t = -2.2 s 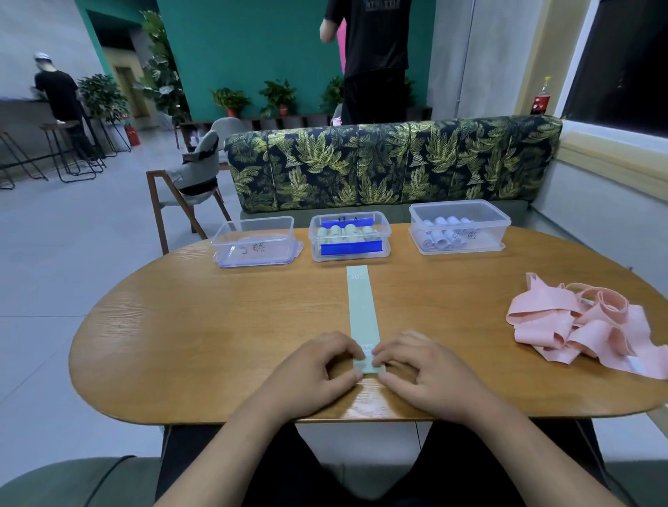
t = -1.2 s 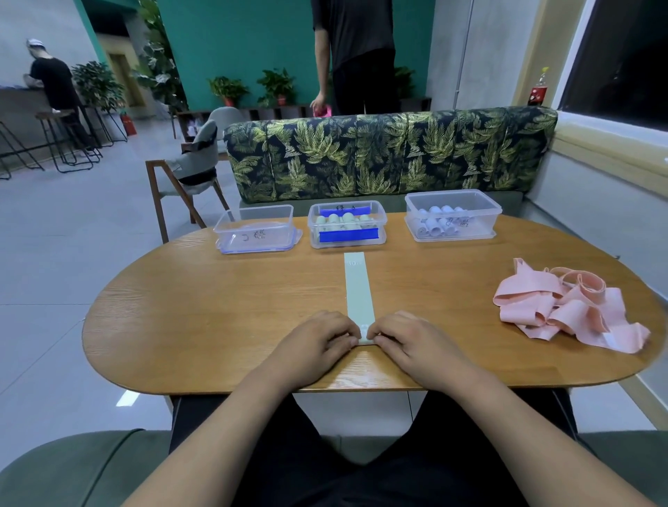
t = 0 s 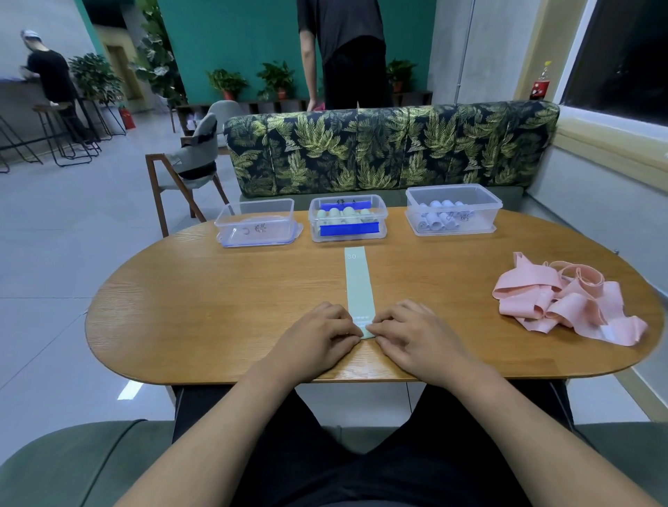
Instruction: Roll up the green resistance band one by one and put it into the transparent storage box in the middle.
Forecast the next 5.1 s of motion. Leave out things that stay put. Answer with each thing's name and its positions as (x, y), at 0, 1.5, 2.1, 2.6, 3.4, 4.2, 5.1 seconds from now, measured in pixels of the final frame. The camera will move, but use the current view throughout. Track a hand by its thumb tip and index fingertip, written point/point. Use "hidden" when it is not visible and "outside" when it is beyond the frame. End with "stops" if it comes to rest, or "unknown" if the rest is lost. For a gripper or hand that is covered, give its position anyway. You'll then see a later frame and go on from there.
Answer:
green resistance band: (359, 293) (360, 288) (359, 286) (359, 282) (358, 279) (358, 275) (356, 294)
left hand: (358, 337)/(363, 336) (360, 326)/(362, 321) (353, 320)/(360, 316) (351, 318)/(357, 306) (355, 308)/(354, 303) (352, 303)/(357, 297) (353, 326)/(354, 317)
right hand: (378, 336)/(369, 332) (376, 327)/(369, 322) (381, 323)/(365, 319) (386, 318)/(367, 309) (374, 309)/(364, 301) (378, 300)/(371, 296) (377, 327)/(376, 321)

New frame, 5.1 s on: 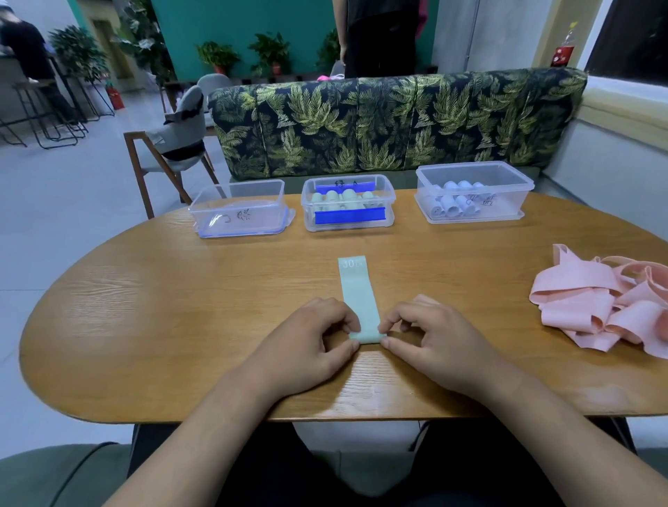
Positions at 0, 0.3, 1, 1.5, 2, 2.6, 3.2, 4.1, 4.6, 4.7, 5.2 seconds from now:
green resistance band: (359, 301) (359, 300) (359, 294) (358, 288) (356, 282) (355, 278) (354, 270) (356, 259) (374, 270) (372, 267) (384, 266)
left hand: (355, 342)/(356, 331) (358, 342)/(354, 330) (352, 335)/(359, 317) (352, 334)/(358, 312) (352, 324)/(355, 291) (345, 303)/(350, 283) (342, 289)/(349, 270) (354, 266)/(351, 253) (366, 276)/(372, 248) (367, 275)/(369, 243) (361, 275)/(369, 241)
right hand: (387, 345)/(386, 337) (385, 339)/(381, 331) (388, 322)/(376, 306) (394, 321)/(371, 303) (398, 318)/(371, 305) (379, 297)/(367, 287) (379, 290)/(366, 279) (400, 278)/(385, 257) (382, 283)/(376, 259) (381, 281)/(376, 256) (390, 262)/(372, 272)

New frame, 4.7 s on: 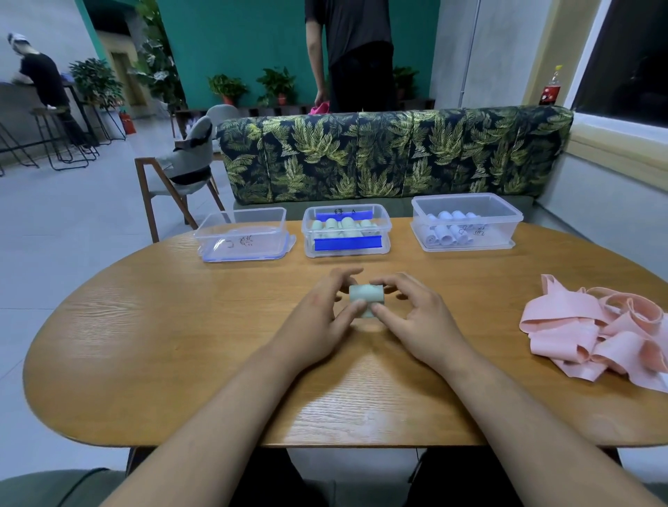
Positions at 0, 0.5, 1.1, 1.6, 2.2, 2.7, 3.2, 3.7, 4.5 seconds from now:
green resistance band: (366, 295) (378, 294) (367, 297) (357, 295) (367, 286) (371, 215) (375, 225) hidden hidden
left hand: (362, 302)/(364, 271) (356, 302)/(364, 270) (371, 310)/(364, 291) (372, 309)/(349, 296) (375, 297)/(361, 283) (333, 226)/(333, 221) (324, 242)/(328, 231) stops
right hand: (375, 308)/(371, 284) (384, 290)/(367, 299) (382, 298)/(370, 291) (368, 314)/(364, 286) (370, 310)/(372, 278) (371, 221)/(376, 203) (364, 223)/(370, 219) (372, 221)/(374, 221) (374, 219)/(373, 217)

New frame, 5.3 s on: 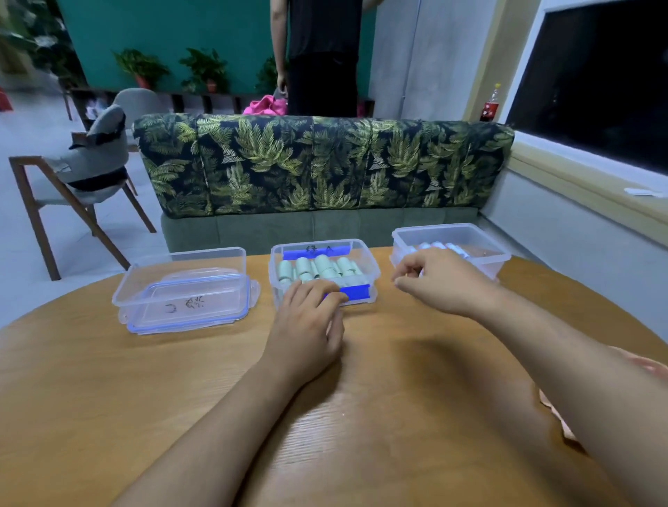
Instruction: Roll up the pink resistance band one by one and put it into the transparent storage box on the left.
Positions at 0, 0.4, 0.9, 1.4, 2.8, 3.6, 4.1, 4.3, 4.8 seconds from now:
pink resistance band marked 15: hidden hidden hidden hidden (330, 381) (332, 423) (345, 430) (355, 436) (361, 442)
bunch of pink resistance bands: (595, 392) (595, 392) (602, 399) (602, 385) (631, 412) stops
left hand: (333, 313)/(339, 302) (459, 392)/(454, 380) (599, 400)/(579, 340) (532, 333)/(529, 342) (259, 398)/(255, 346) (263, 386)/(283, 389) (304, 465)/(329, 434) (325, 482)/(340, 447) (328, 491)/(340, 457)
right hand: (401, 281)/(398, 287) (553, 374)/(540, 378) (625, 415)/(623, 360) (572, 372)/(570, 335) (389, 359)/(377, 355) (379, 376)/(368, 350) (373, 377)/(355, 354) (374, 390)/(356, 367) (390, 417)/(368, 393)

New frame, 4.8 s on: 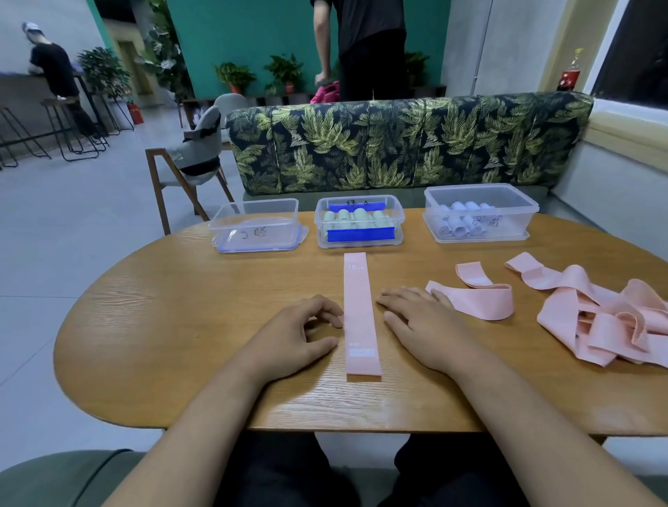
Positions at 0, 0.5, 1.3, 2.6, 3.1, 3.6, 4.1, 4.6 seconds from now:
left hand: (333, 340)/(342, 318) (358, 372)/(358, 358) (352, 371)/(356, 371) (357, 370)/(361, 366) (356, 368)/(358, 366) (355, 364)/(361, 359) (343, 364)/(358, 356) (344, 360)/(358, 345)
right hand: (389, 309)/(377, 297) (375, 367)/(373, 360) (380, 372)/(371, 374) (377, 372)/(367, 367) (374, 371)/(366, 368) (386, 367)/(364, 365) (383, 362)/(362, 355) (395, 361)/(367, 352)

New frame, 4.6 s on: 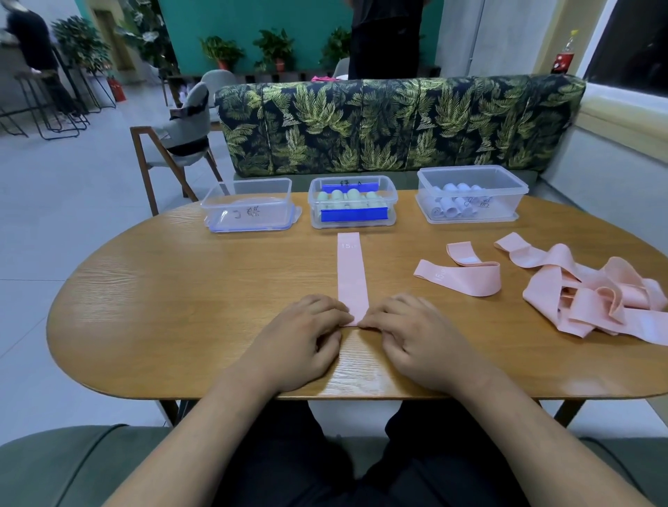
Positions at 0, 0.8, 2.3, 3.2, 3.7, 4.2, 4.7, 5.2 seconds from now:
pink resistance band marked 15: (352, 279) (352, 273) (349, 272) (347, 268) (348, 263) (348, 262) (348, 259) (347, 254)
left hand: (338, 333)/(351, 320) (337, 321)/(352, 299) (346, 286)/(350, 272) (325, 292)/(345, 292) (341, 291)/(345, 288) (340, 285)/(343, 286) (340, 274)/(342, 273) (344, 276)/(342, 272)
right hand: (388, 335)/(361, 327) (379, 317)/(358, 305) (362, 309)/(359, 310) (364, 301)/(350, 288) (362, 297)/(356, 271) (376, 302)/(357, 289) (371, 287)/(354, 271) (369, 273)/(352, 268)

